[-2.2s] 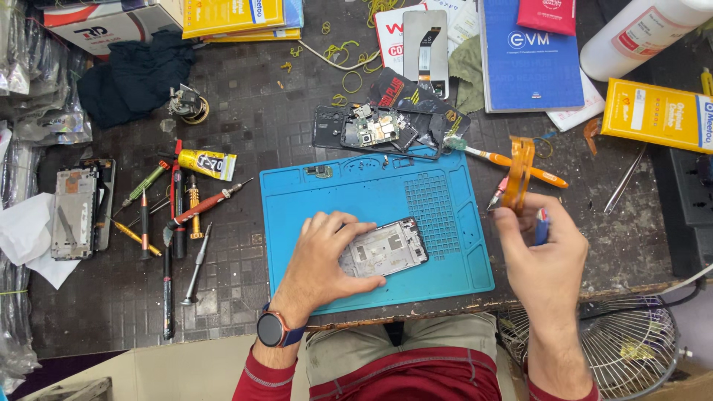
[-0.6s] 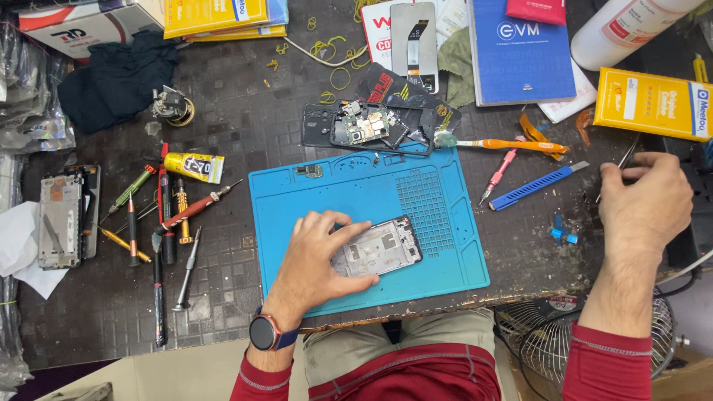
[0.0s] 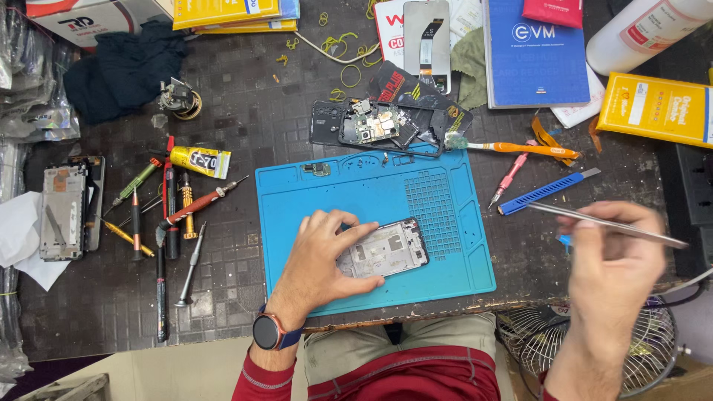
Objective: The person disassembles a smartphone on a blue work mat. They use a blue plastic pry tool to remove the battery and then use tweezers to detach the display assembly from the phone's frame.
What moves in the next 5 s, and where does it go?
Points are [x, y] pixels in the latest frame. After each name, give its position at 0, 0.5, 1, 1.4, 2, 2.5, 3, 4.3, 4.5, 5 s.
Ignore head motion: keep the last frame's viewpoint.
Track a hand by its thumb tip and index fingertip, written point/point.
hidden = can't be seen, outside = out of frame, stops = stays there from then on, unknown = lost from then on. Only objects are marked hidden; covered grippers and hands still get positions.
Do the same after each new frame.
smartphone frame with cracked screen: [378, 252] [378, 252] [378, 252] [373, 255] [351, 259] [351, 259] [351, 259] [375, 252] stops
metal tweezers: [607, 224] [468, 227] [463, 223] [463, 223] [471, 227] [465, 229] [435, 227] [433, 229] [436, 231] [435, 238]
left hand: [379, 285]/[374, 227] [375, 285]/[374, 230] [375, 285]/[373, 230] [375, 286]/[371, 227] [435, 239]/[440, 221] [436, 236]/[442, 227] [433, 245]/[433, 208] [406, 278]/[388, 223] stops
right hand: [584, 222]/[595, 219] [458, 231]/[456, 220] [458, 227]/[457, 217] [458, 226]/[456, 218] [460, 230]/[458, 221] [453, 242]/[453, 226] [453, 246]/[440, 227] [445, 238]/[442, 224] [443, 241]/[442, 227] [437, 244]/[442, 236]

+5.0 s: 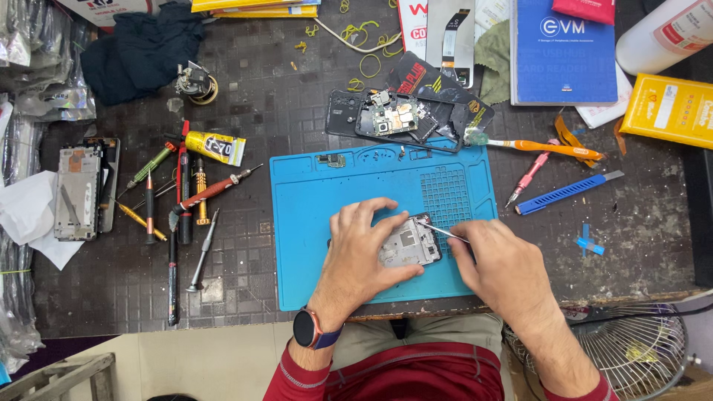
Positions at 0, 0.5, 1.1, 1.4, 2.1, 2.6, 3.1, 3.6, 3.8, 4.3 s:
metal tweezers: [451, 235] [452, 242] [447, 243] [451, 253] [430, 261] [430, 267] [491, 242] [499, 236] [536, 228] [556, 221]
left hand: [419, 275]/[403, 218] [419, 275]/[403, 218] [418, 276]/[403, 218] [421, 277]/[405, 217] [396, 267]/[395, 270] [393, 277]/[390, 276] [362, 263]/[355, 267] [364, 254]/[370, 246] [336, 247]/[340, 238] [256, 240]/[263, 227]
right hand: [452, 241]/[457, 234] [448, 246]/[458, 241] [445, 249]/[453, 246] [442, 259]/[452, 246] [449, 263]/[437, 252] [459, 262]/[440, 257] [496, 241]/[498, 236] [494, 235]/[501, 227] [526, 227]/[525, 223] [550, 228]/[535, 223]

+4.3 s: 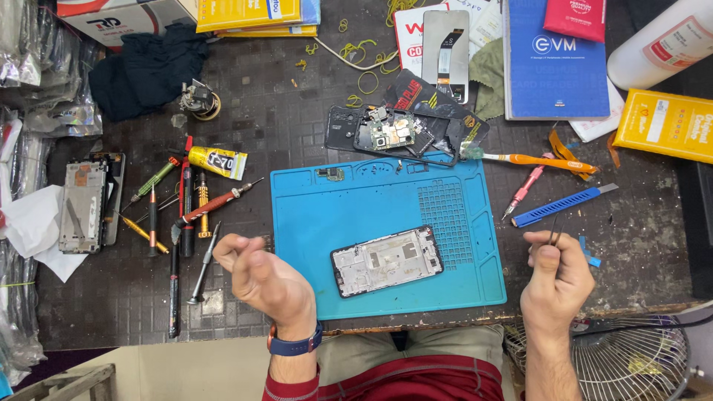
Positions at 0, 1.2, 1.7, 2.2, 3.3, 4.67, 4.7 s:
smartphone frame with cracked screen: [387, 261] [387, 261] [387, 261] [390, 256] [404, 264] stops
metal tweezers: [553, 236] [552, 243] [543, 241] [554, 227] [408, 283] [403, 294] [403, 294]
left hand: [258, 254]/[265, 241] [313, 231]/[316, 233] [373, 306]/[349, 231] [372, 288]/[361, 223] [374, 288]/[359, 239] [376, 295]/[358, 244] [376, 295]/[358, 244]
right hand: [546, 243]/[532, 238] [548, 243]/[542, 234] [544, 241]/[555, 240] [554, 246]/[561, 255] [382, 282]/[393, 271] [378, 292]/[389, 283] [379, 291]/[390, 283]

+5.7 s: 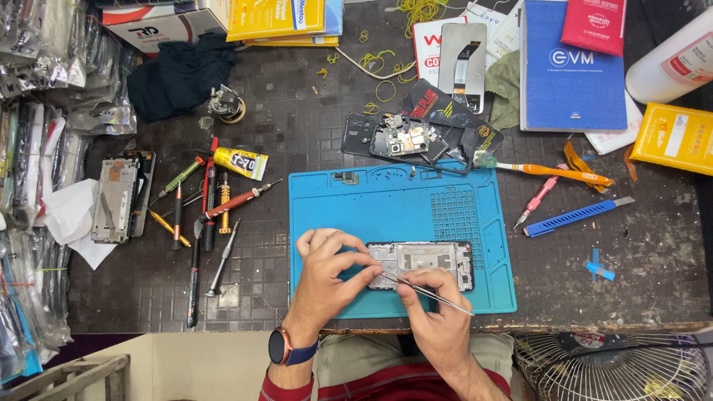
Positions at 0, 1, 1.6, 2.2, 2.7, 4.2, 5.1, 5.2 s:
smartphone frame with cracked screen: [419, 266] [419, 266] [419, 266] [419, 266] [422, 251] [403, 259] stops
metal tweezers: [429, 294] [428, 297] [469, 341] [532, 341] [527, 341] [533, 340] [466, 197] [464, 196]
left hand: [379, 271]/[372, 268] [333, 181]/[329, 185] [348, 209]/[345, 201] [388, 302]/[381, 224] [384, 268]/[377, 248] [424, 236]/[429, 211] [391, 209]/[431, 214] [392, 210]/[427, 213]
right hand: [401, 288]/[415, 281] [402, 290]/[414, 286] [440, 328]/[460, 323] [512, 328]/[527, 325] [507, 327]/[522, 324] [516, 323]/[529, 316] [436, 208]/[445, 195] [431, 203]/[441, 193]

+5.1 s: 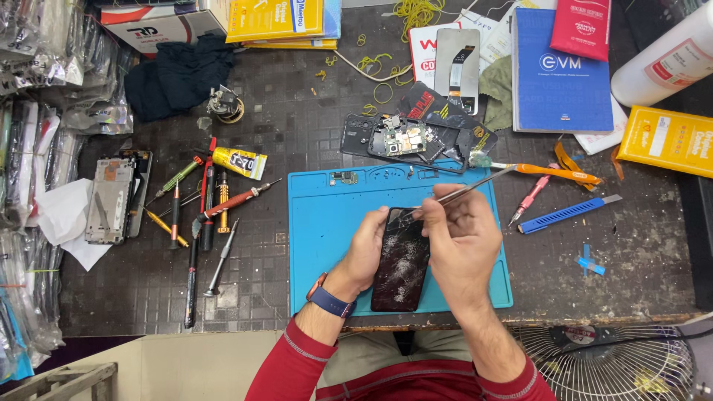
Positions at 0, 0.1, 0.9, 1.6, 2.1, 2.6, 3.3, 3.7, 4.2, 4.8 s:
metal tweezers: [459, 192] [458, 191] [459, 203] [458, 218] [434, 164] [417, 163] [404, 175] [406, 179] [411, 188] [443, 183]
left hand: [386, 206]/[425, 210] [386, 207]/[421, 209] [385, 208]/[421, 208] [387, 209]/[425, 209] [388, 208]/[432, 224] [389, 208]/[435, 231] [392, 211]/[439, 233] [392, 212]/[434, 230] [393, 211]/[439, 224] [390, 219]/[448, 230]
right hand: [430, 204]/[439, 191] [425, 199]/[435, 189] [422, 203]/[436, 196] [419, 209]/[436, 203] [412, 187]/[421, 180] [406, 194]/[412, 192] [402, 211]/[409, 203] [404, 211]/[414, 213] [397, 212]/[412, 215] [449, 167]/[440, 186]

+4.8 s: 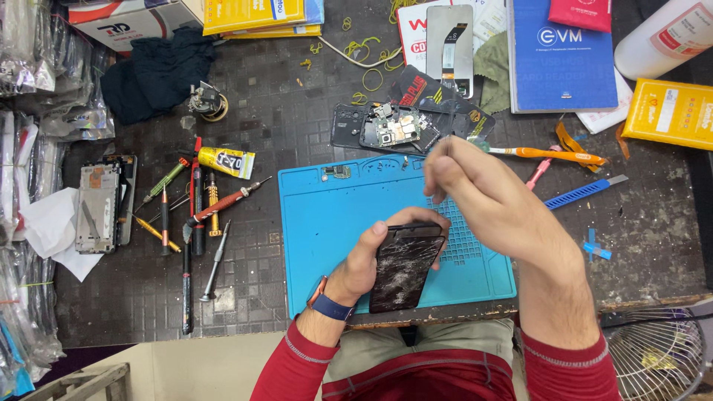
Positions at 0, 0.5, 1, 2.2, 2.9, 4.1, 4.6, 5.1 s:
smartphone frame with cracked screen: [404, 266] [405, 268] [404, 267] [402, 269] [403, 268] [416, 285] [417, 286] [417, 292]
metal tweezers: [432, 178] [503, 180] [550, 201] [460, 212] [415, 186] [426, 193] [431, 197] [456, 190]
left hand: [379, 218]/[442, 225] [377, 225]/[443, 227] [373, 215]/[443, 226] [375, 217]/[434, 213] [380, 215]/[428, 214] [421, 230]/[437, 208] [422, 234]/[435, 214] [422, 249]/[430, 214]
right hand: [437, 162]/[429, 181] [506, 202]/[501, 190] [525, 204]/[536, 190] [432, 219]/[453, 204] [406, 197]/[410, 188] [421, 197]/[426, 196] [426, 212]/[426, 205] [452, 202]/[441, 198]

